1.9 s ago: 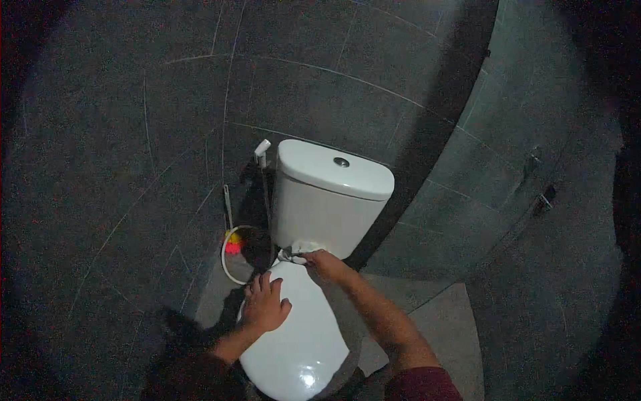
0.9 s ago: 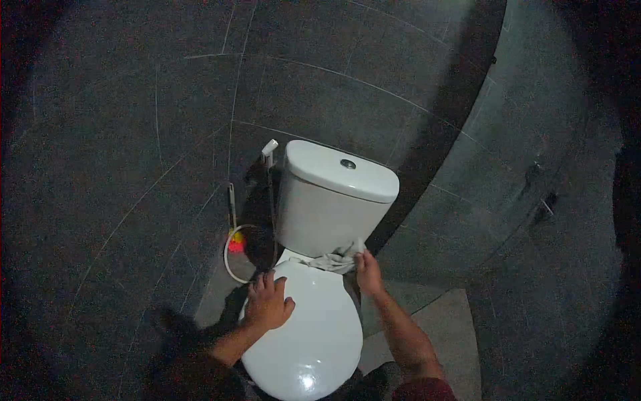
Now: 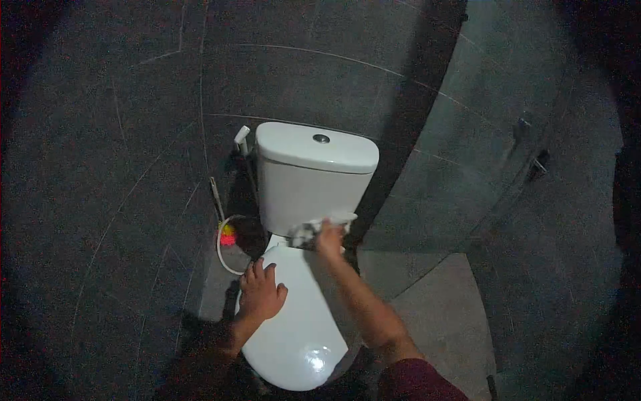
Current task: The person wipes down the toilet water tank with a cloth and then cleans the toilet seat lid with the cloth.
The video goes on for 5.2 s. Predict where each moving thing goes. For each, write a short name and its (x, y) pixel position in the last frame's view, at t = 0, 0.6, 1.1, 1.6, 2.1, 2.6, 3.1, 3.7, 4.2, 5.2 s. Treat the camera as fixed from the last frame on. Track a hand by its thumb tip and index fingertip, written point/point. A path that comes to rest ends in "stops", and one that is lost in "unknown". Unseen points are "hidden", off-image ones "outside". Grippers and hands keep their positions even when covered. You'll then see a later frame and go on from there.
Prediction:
white cleaning cloth: (319, 231) (319, 230) (377, 232) (318, 256) (292, 259) (316, 255) (351, 277) (345, 271) (368, 288) (306, 264)
left hand: (280, 286)/(270, 265) (282, 287)/(271, 266) (267, 274)/(262, 258) (254, 315)/(238, 298) (259, 322)/(242, 301) (262, 320)/(242, 302) (264, 320)/(242, 301) (263, 321)/(246, 300) (265, 318)/(245, 297) (255, 320)/(236, 304)
right hand: (324, 217)/(330, 221) (339, 219)/(338, 223) (399, 212)/(385, 210) (318, 272)/(322, 250) (265, 273)/(265, 252) (319, 266)/(318, 247) (348, 291)/(351, 271) (343, 285)/(351, 265) (360, 297)/(361, 295) (295, 283)/(296, 263)

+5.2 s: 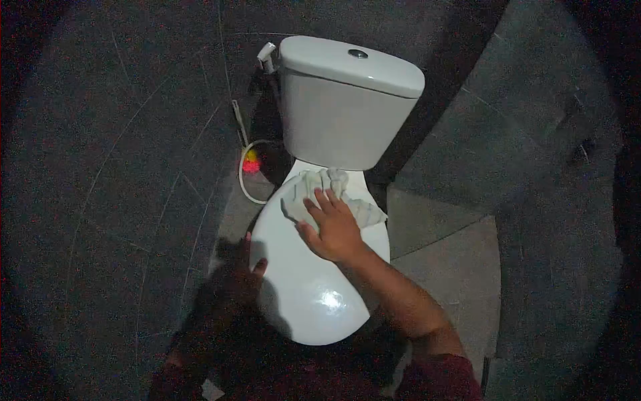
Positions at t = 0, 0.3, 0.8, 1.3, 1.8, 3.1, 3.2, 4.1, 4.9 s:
white cleaning cloth: (325, 198) (337, 193) (310, 188) (314, 180) (316, 181) (348, 212) (344, 208) (327, 197) (321, 206)
left hand: (260, 258)/(242, 237) (265, 266)/(244, 238) (282, 271)/(250, 236) (283, 272)/(248, 236) (280, 271)/(244, 237) (280, 274)/(250, 248) (270, 278)/(245, 256) (279, 310)/(253, 284) (283, 309)/(260, 282)
right hand: (309, 220)/(314, 196) (315, 207)/(319, 182) (292, 224)/(283, 194) (288, 200)/(289, 176) (307, 194)/(311, 175) (332, 241)/(331, 211) (327, 230)/(328, 200) (307, 233)/(302, 203) (314, 224)/(313, 198)

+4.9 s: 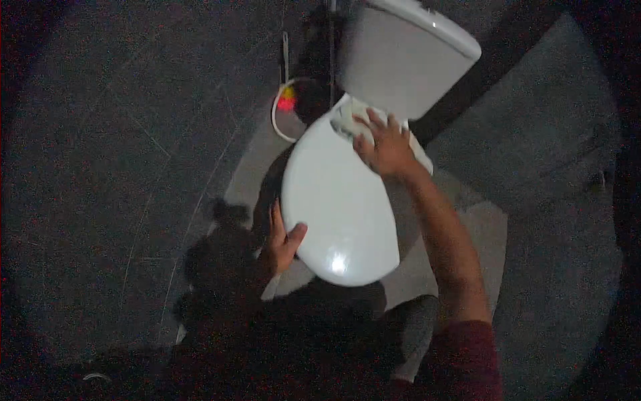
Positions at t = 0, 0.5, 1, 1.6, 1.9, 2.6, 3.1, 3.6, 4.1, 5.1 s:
white cleaning cloth: (366, 125) (349, 143) (366, 127) (382, 125) (349, 132) (360, 129) (377, 134) (359, 165) (356, 128) (365, 134)
right hand: (356, 141)/(358, 117) (338, 178)/(331, 147) (327, 130)/(332, 111) (346, 125)/(354, 106) (311, 157)/(315, 127) (325, 146)/(330, 117) (358, 146)/(365, 118) (345, 194)/(347, 154) (328, 138)/(341, 109) (355, 145)/(368, 126)

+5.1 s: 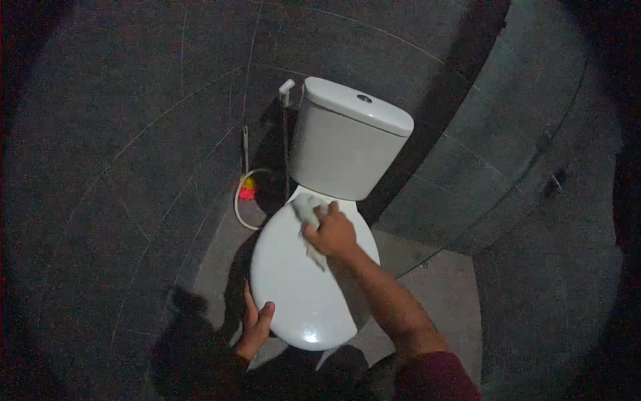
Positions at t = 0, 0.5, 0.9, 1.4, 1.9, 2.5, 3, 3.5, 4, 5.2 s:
white cleaning cloth: (312, 219) (338, 230) (321, 233) (350, 215) (357, 228) (334, 224) (305, 233) (265, 255) (272, 217) (294, 270)
left hand: (274, 303)/(248, 279) (273, 302)/(249, 277) (272, 304)/(249, 278) (271, 303)/(249, 279) (270, 304)/(252, 280) (271, 306)/(250, 285) (267, 303)/(245, 279) (270, 303)/(244, 282) (268, 306)/(244, 289) (292, 348)/(300, 350)
right hand: (304, 229)/(316, 211) (332, 242)/(342, 225) (321, 243)/(331, 227) (343, 225)/(355, 213) (348, 235)/(360, 224) (332, 240)/(334, 219) (308, 246)/(306, 223) (277, 268)/(270, 244) (271, 231)/(273, 211) (299, 286)/(290, 260)

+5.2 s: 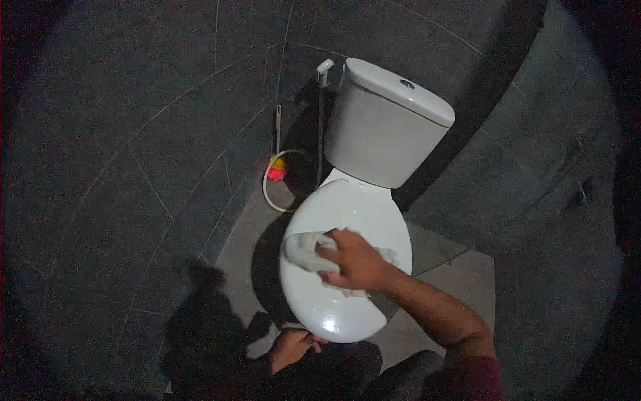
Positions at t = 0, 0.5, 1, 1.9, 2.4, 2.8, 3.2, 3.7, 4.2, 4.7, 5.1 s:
white cleaning cloth: (325, 257) (311, 232) (327, 223) (385, 246) (381, 262) (382, 223) (400, 242) (408, 275) (407, 244) (406, 246) (382, 280)
left hand: (312, 337)/(320, 339) (319, 342)/(327, 341) (320, 339)/(326, 342) (322, 331)/(339, 346) (315, 339)/(339, 346) (313, 333)/(337, 350) (313, 331)/(340, 349) (315, 333)/(343, 347) (323, 333)/(342, 353) (326, 337)/(338, 350) (319, 331)/(340, 349)
right hand: (329, 274)/(322, 246) (298, 246)/(301, 220) (312, 232)/(322, 214) (380, 257)/(392, 242) (379, 278)/(388, 259) (376, 235)/(388, 223) (393, 251)/(405, 238) (404, 276)/(405, 271) (405, 243)/(406, 239) (405, 249)/(412, 241) (377, 299)/(389, 278)

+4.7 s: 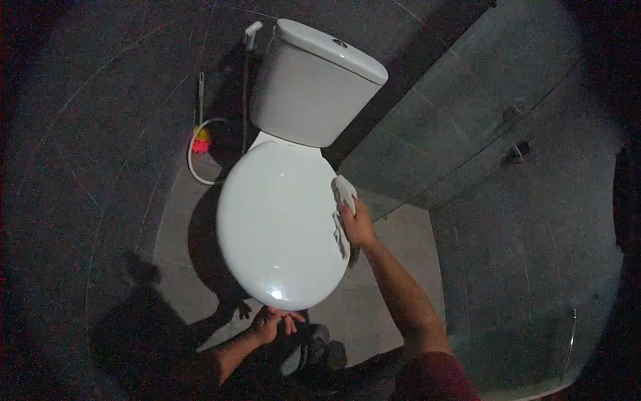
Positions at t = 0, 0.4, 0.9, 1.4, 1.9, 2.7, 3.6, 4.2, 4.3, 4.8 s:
white cleaning cloth: (344, 204) (326, 240) (304, 180) (303, 230) (308, 229) (317, 232) stops
left hand: (282, 309)/(297, 320) (274, 304)/(299, 319) (274, 305)/(295, 317) (275, 304)/(290, 322) (271, 304)/(308, 319) (287, 307)/(307, 317) (290, 314)/(296, 313) (268, 309)/(302, 327) (265, 314)/(296, 333) (264, 308)/(288, 332)
right hand: (344, 207)/(349, 198) (325, 261)/(333, 238) (294, 191)/(304, 172) (311, 252)/(304, 227) (309, 255)/(305, 227) (310, 255)/(307, 228) (313, 253)/(309, 225) (313, 253)/(310, 224) (314, 257)/(311, 228) (310, 250)/(308, 222)

